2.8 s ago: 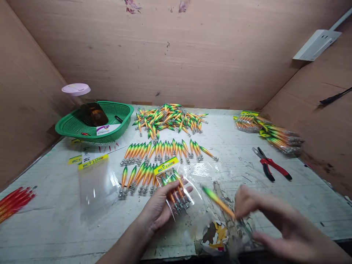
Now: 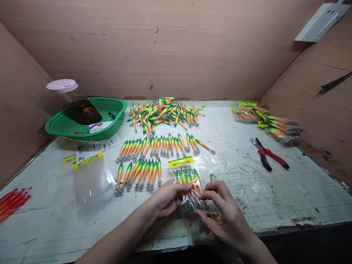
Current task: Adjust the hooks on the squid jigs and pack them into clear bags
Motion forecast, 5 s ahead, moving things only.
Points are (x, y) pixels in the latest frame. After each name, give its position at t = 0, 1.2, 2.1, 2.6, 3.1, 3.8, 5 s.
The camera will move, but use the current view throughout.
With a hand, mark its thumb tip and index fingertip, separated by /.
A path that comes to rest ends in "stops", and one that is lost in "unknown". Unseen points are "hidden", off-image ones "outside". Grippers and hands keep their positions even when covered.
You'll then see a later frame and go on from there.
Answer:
clear bag with yellow header: (186, 185) (184, 182) (181, 182) (181, 178) (179, 177) (179, 182) (180, 182)
green and orange squid jig: (198, 182) (194, 182) (189, 184) (189, 182) (187, 181) (187, 181) (188, 184)
left hand: (192, 186)/(195, 182) (192, 187)/(191, 183) (174, 205)/(180, 184) (186, 200)/(193, 206) (189, 198)/(193, 205) (174, 207)/(167, 192) (175, 211)/(180, 190)
right hand: (203, 207)/(202, 201) (201, 202)/(201, 203) (197, 206)/(199, 209) (194, 203)/(192, 207) (195, 205)/(192, 207) (182, 218)/(177, 221) (237, 198)/(234, 192)

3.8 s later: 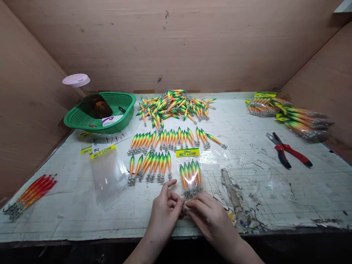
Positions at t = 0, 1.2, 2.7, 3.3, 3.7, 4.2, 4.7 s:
clear bag with yellow header: (190, 175) (191, 175) (190, 163) (193, 170) (190, 163) (191, 162) (192, 175)
left hand: (184, 198)/(177, 184) (186, 203)/(190, 183) (192, 192)/(203, 176) (180, 205)/(194, 203) (183, 196)/(196, 173) (180, 193)/(194, 172) (181, 200)/(187, 206)
right hand: (193, 209)/(188, 212) (251, 194)/(249, 187) (203, 190)/(200, 187) (219, 203)/(210, 202) (198, 191)/(190, 178) (200, 191)/(193, 178) (215, 205)/(205, 207)

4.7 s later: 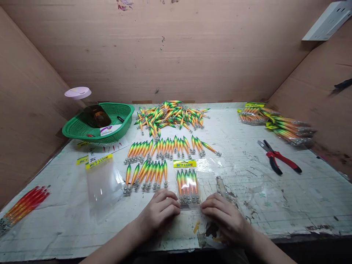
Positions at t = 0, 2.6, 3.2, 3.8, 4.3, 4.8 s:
clear bag with yellow header: (187, 183) (264, 132) stops
clear bag with yellow header: (103, 185) hidden hidden (125, 170) (129, 166) (144, 165)
red and black pliers: (276, 156) (276, 156) (253, 153) (230, 147) stops
green and orange squid jig: (166, 172) (166, 172) (166, 172) (166, 172) (165, 173) (166, 184)
right hand: (209, 213)/(200, 215) (260, 134)/(260, 130) (247, 157)/(251, 152) (178, 205)/(173, 185) (167, 187)/(162, 185) (179, 207)/(171, 203)

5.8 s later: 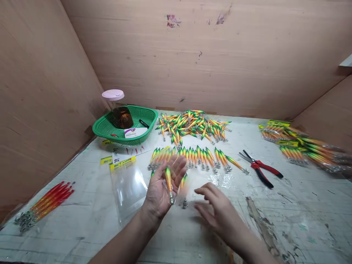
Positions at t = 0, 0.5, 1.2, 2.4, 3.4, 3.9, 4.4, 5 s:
clear bag with yellow header: (169, 183) (178, 182) (183, 173) (177, 177) (168, 176) (174, 176) (175, 176) (164, 170)
green and orange squid jig: (169, 182) (178, 178) (182, 173) (171, 172) (163, 170) (167, 173) (170, 178) (157, 171)
green and orange squid jig: (185, 188) hidden hidden (202, 198) (166, 166) (172, 168) (176, 172) (159, 167)
green and orange squid jig: (181, 188) hidden hidden hidden (185, 185) (204, 201) (181, 170) (161, 163)
left hand: (167, 163)/(176, 156) (174, 166)/(182, 161) (183, 170)/(192, 161) (175, 166)/(187, 162) (165, 160)/(173, 153) (172, 164)/(181, 160) (178, 167)/(186, 162) (162, 157)/(165, 150)
right hand: (200, 203)/(196, 196) (200, 208)/(199, 201) (204, 189)/(196, 184) (223, 226)/(217, 220) (189, 200)/(186, 203) (215, 226)/(213, 221) (203, 187)/(196, 187) (184, 200)/(179, 199)

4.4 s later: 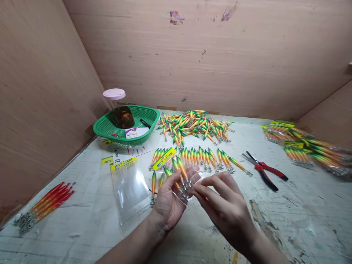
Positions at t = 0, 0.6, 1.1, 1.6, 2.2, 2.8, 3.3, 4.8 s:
clear bag with yellow header: (177, 178) (166, 171) (177, 180) (179, 177) (182, 178) (164, 169) (176, 178) (190, 180)
green and orange squid jig: (172, 180) (158, 172) (168, 177) (171, 178) (173, 179) (156, 171) (167, 176) (179, 185)
green and orange squid jig: (178, 174) (160, 168) (172, 173) (175, 173) (177, 175) (159, 166) (172, 173) (184, 182)
green and orange squid jig: (184, 172) (162, 164) (177, 170) (180, 170) (182, 172) (161, 162) (176, 169) (189, 180)
green and orange squid jig: hidden (181, 183) (202, 187) (188, 172) (188, 170) (164, 158) (180, 166) (194, 178)
green and orange squid jig: hidden (175, 186) hidden hidden hidden (175, 182) (210, 199) (201, 177)
left hand: (180, 168)/(188, 164) (164, 158)/(167, 151) (178, 166)/(183, 160) (182, 170)/(189, 166) (185, 171)/(192, 168) (163, 159)/(166, 151) (179, 166)/(184, 161) (197, 182)/(204, 182)
right hand: (207, 190)/(199, 191) (186, 202)/(181, 201) (221, 208)/(214, 205) (212, 191)/(203, 191) (209, 186)/(207, 193) (175, 201)/(169, 196) (235, 226)/(230, 221) (222, 198)/(217, 197)

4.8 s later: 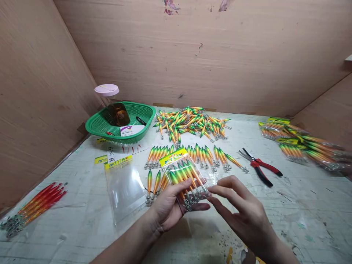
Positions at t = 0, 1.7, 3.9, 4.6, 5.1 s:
clear bag with yellow header: (185, 178) (202, 208) (202, 208) (204, 210) (204, 211)
green and orange squid jig: (174, 183) (195, 210) stops
green and orange squid jig: (179, 180) (199, 209) stops
green and orange squid jig: (184, 177) (204, 208) stops
green and orange squid jig: (190, 175) (206, 205) (206, 205) (208, 209) (208, 209)
green and orange squid jig: (196, 175) (210, 204) (210, 204) (212, 208) (212, 208)
left hand: (192, 180)/(200, 179) (184, 238)/(177, 205) outside/(148, 259) (189, 248)/(198, 259) (194, 232)/(197, 238)
right hand: (217, 196)/(212, 195) (303, 222)/(292, 213) outside/(281, 263) (240, 259)/(230, 263) (224, 231)/(222, 239)

